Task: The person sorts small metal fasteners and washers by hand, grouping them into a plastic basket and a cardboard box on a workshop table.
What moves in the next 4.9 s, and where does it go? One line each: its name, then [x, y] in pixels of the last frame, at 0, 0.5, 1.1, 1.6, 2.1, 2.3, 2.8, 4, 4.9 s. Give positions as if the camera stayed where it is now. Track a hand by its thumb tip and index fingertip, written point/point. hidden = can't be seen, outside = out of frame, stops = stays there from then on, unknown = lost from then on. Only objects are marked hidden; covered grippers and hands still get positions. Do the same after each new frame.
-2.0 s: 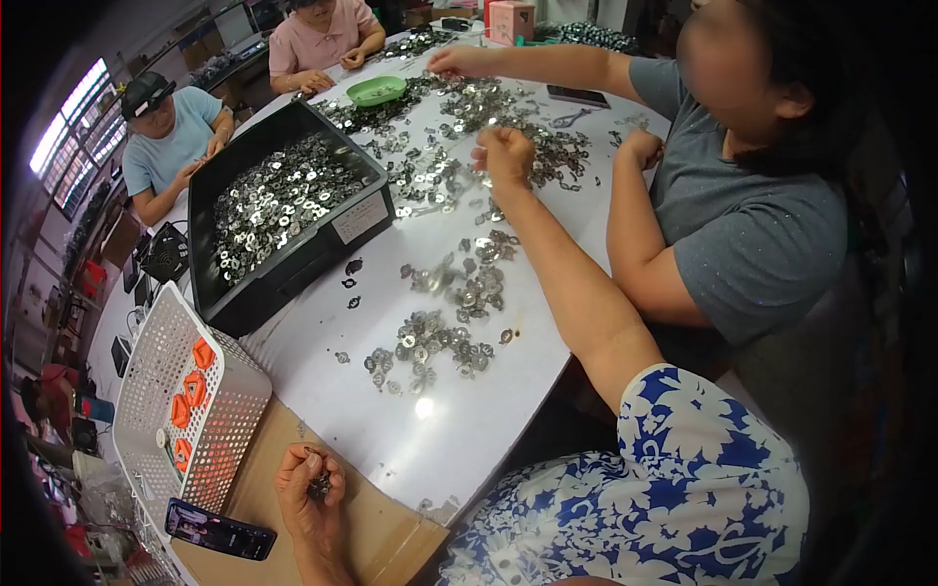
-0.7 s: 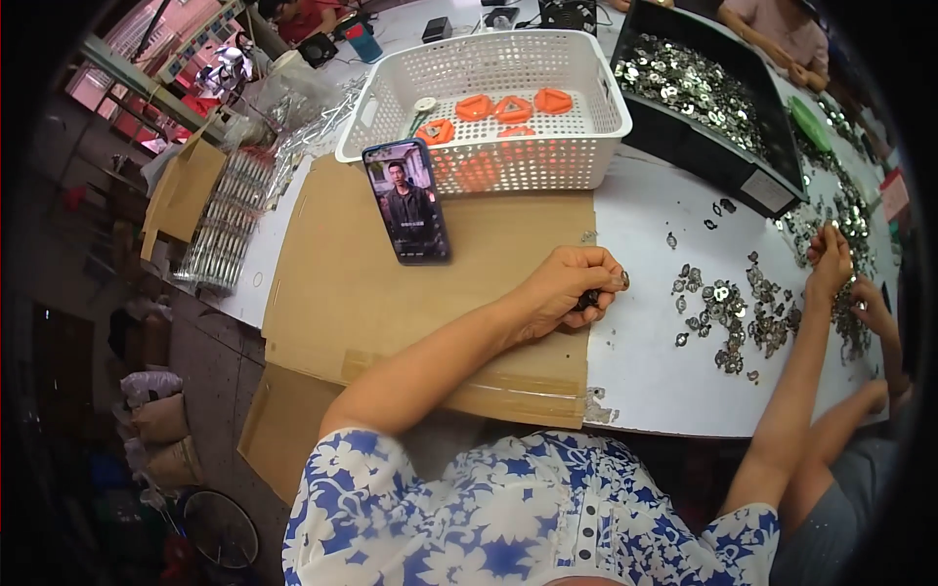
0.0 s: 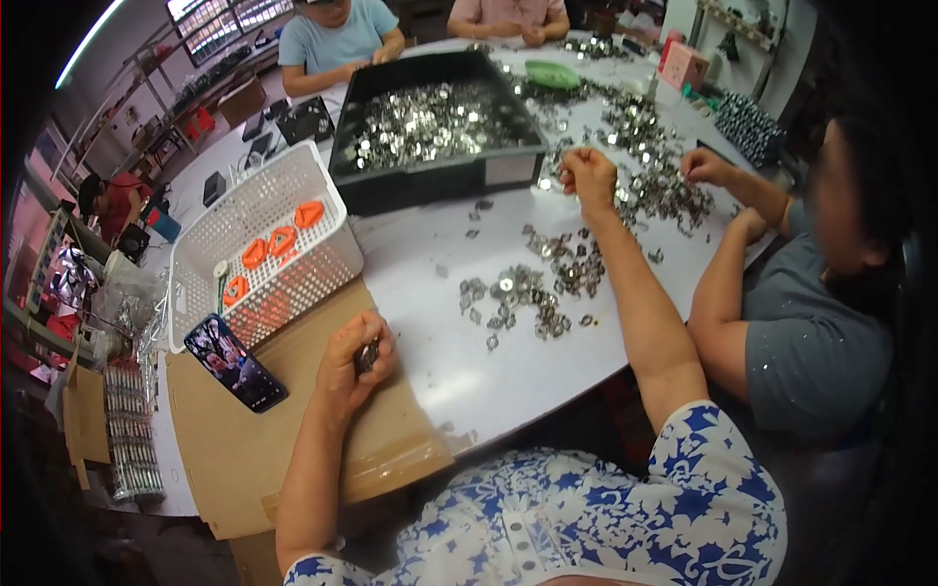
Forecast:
handful of small metal plates: [366, 356] [369, 348] [388, 356] [387, 351] [400, 334] [390, 345] [391, 351] [371, 339] [395, 349]
small oval metal plate: [441, 271] [441, 271] [430, 286] [419, 300] [414, 302] [407, 313] [411, 326] hidden hidden
left hand: [372, 327]/[376, 336] [370, 311]/[384, 330] [402, 327]/[405, 336] [395, 320]/[404, 326] [403, 297]/[409, 309] [394, 308]/[399, 322] [394, 316]/[400, 331] [368, 305]/[380, 307] [402, 315]/[404, 324]
right hand: [564, 155]/[566, 157] [557, 153]/[559, 155] [466, 271]/[458, 266] [429, 291]/[428, 295] [421, 295]/[421, 294] [469, 228]/[462, 218] [462, 255]/[454, 252] [430, 396]/[420, 386] [424, 315]/[429, 311]

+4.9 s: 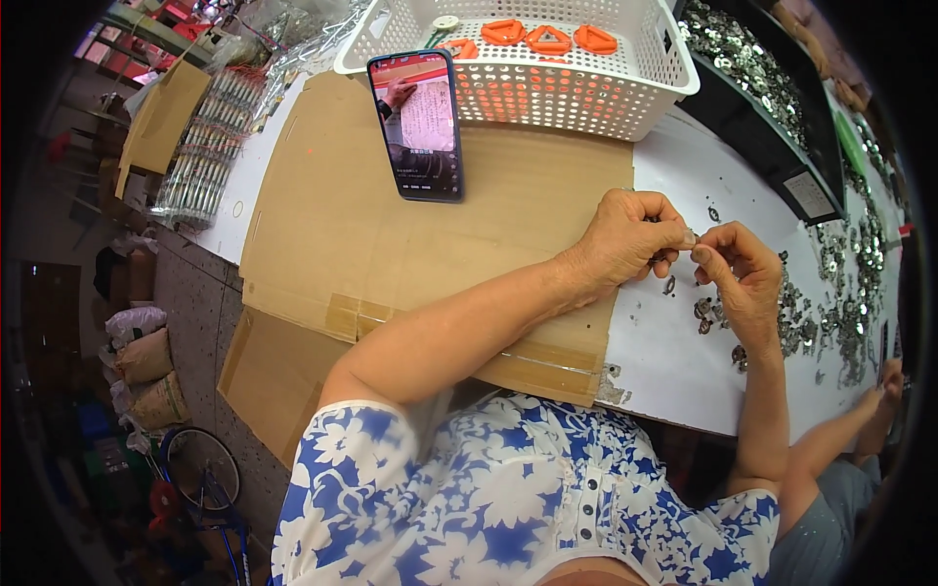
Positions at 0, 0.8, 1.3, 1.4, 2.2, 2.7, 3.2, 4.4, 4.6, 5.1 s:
handful of small metal plates: [654, 258] [659, 249] [663, 260] [664, 255] [655, 258] [658, 265] [660, 244] [657, 283] [657, 274] [659, 268]
small oval metal plate: [690, 237] [695, 230] [702, 244] [706, 243] [696, 246] [695, 246] [700, 260] [698, 278] [693, 269] hidden
left hand: [690, 239]/[681, 245] [688, 221]/[684, 231] [693, 238]/[687, 246] [691, 231]/[687, 240] [686, 237]/[691, 243] [687, 251]/[686, 251] [696, 265]/[689, 260] [687, 259]/[684, 282] [687, 248]/[682, 272] [686, 233]/[674, 258]
right hand: [697, 252]/[702, 252] [690, 287]/[698, 283] [707, 258]/[712, 263] [716, 257]/[717, 261] [708, 259]/[707, 258] [700, 252]/[697, 263] [712, 266]/[708, 266] [717, 256]/[698, 247] [739, 230]/[736, 221] [731, 225]/[730, 220]

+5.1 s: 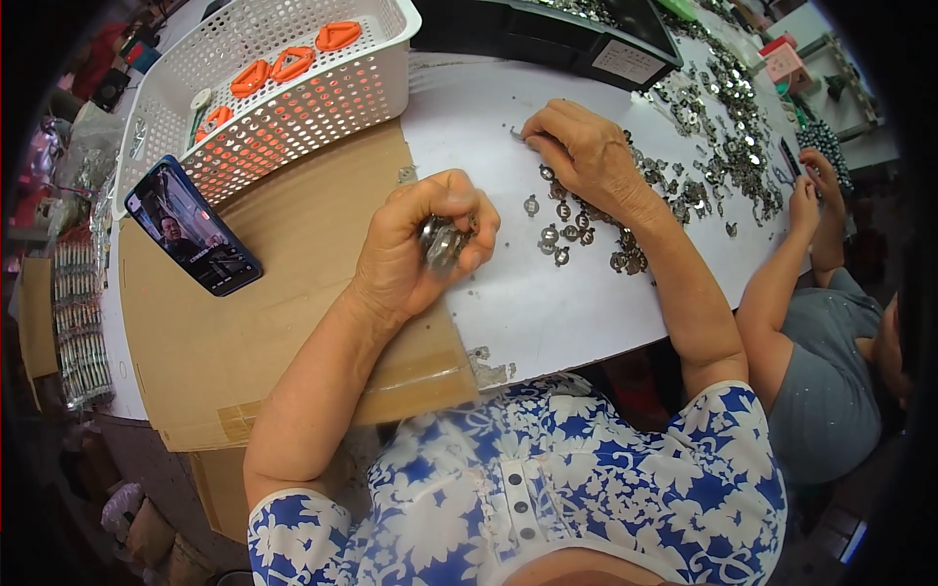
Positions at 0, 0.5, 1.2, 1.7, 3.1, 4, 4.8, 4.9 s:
handful of small metal plates: [441, 243] [446, 241] [446, 236] [445, 240] [458, 225] [471, 231] [464, 229] [460, 226]
small oval metal plate: [522, 138] [495, 181] [487, 185] [492, 193] hidden hidden hidden hidden
small oval metal plate: hidden hidden hidden hidden [528, 208] [504, 191] [495, 191] [494, 188]
left hand: [455, 188]/[454, 223] [468, 189]/[474, 185] [468, 182]/[481, 192] [468, 192]/[480, 193] [468, 177]/[470, 190] [495, 186]/[490, 194] [482, 182]/[482, 200] [479, 174]/[478, 192]
right hand: [538, 140]/[536, 135] [515, 173]/[504, 182] [514, 171]/[500, 190] [502, 187]/[500, 200] [540, 221]/[542, 201] [519, 187]/[503, 169] [510, 189]/[502, 171] [514, 194]/[512, 186]

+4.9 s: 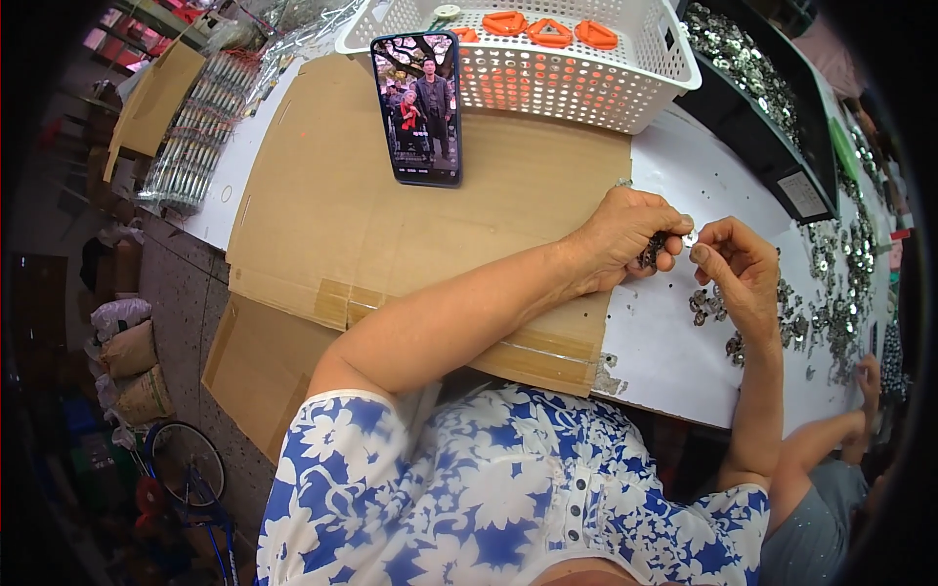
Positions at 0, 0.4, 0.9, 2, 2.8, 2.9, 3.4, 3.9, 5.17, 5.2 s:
left hand: [686, 220]/[679, 234] [677, 218]/[672, 232] [683, 222]/[678, 236] [698, 237]/[682, 247] [800, 45]/[772, 28] [788, 72]/[751, 24] [757, 194]/[763, 173] [698, 257]/[703, 239] [694, 274]/[702, 257] [696, 281]/[703, 263]
right hand: [698, 250]/[699, 244] [696, 242]/[690, 243] [706, 244]/[696, 247] [713, 249]/[717, 242] [709, 238]/[713, 234] [721, 240]/[726, 240] [717, 238]/[718, 236] stops

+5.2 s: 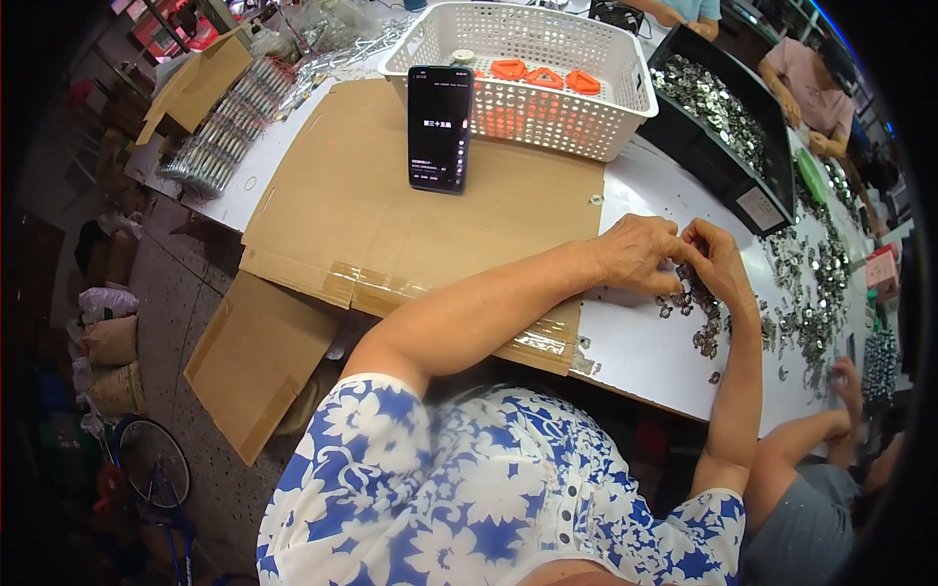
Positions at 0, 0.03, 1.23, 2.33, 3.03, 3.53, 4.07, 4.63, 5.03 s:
left hand: [666, 280]/[672, 265] [668, 285]/[674, 270] [657, 281]/[655, 276] [649, 266]/[654, 260] [650, 271]/[651, 267] [651, 270]/[652, 266] [655, 275]/[656, 277] [661, 285]/[664, 288] [660, 279]/[665, 282]

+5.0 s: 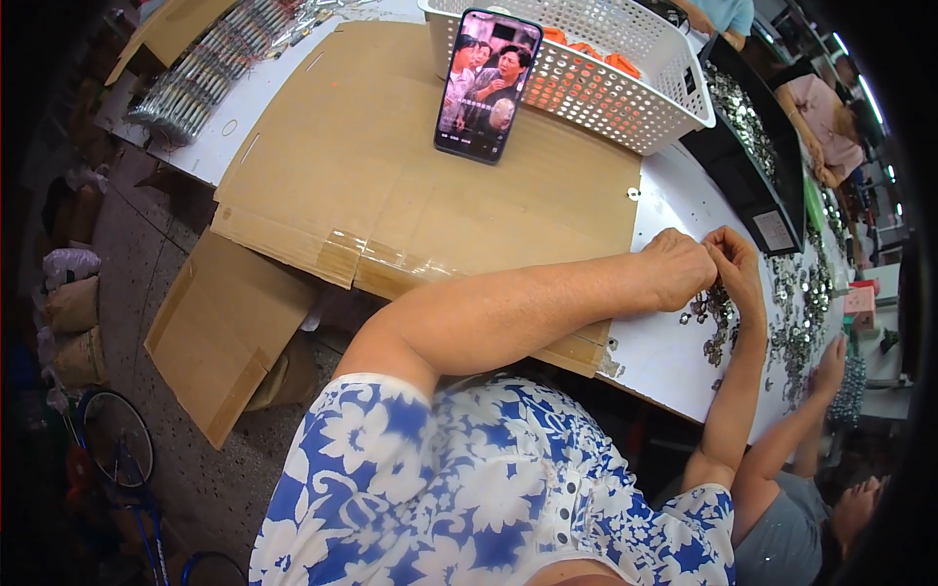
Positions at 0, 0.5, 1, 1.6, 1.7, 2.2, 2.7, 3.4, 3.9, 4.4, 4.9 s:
small oval metal plate: hidden hidden [701, 261] [694, 260] [705, 255] [716, 249] [720, 247] [709, 259] [696, 244] [689, 233] hidden
left hand: [680, 284]/[683, 287] [676, 284]/[675, 285] [661, 261]/[662, 254] [677, 262]/[672, 259] [691, 257]/[683, 260] [708, 247]/[707, 249] [713, 251]/[711, 245] [707, 242]/[702, 260] [686, 229]/[687, 245] [699, 204]/[699, 223] [691, 216]/[685, 223]
right hand: [705, 244]/[708, 251] [701, 298]/[705, 282] [713, 273]/[714, 264] [700, 268]/[697, 261] [710, 258]/[705, 254] [728, 247]/[715, 245] [717, 258]/[719, 251] [714, 260]/[707, 250] [710, 240]/[693, 239] [696, 259]/[701, 251] [695, 253]/[698, 249]

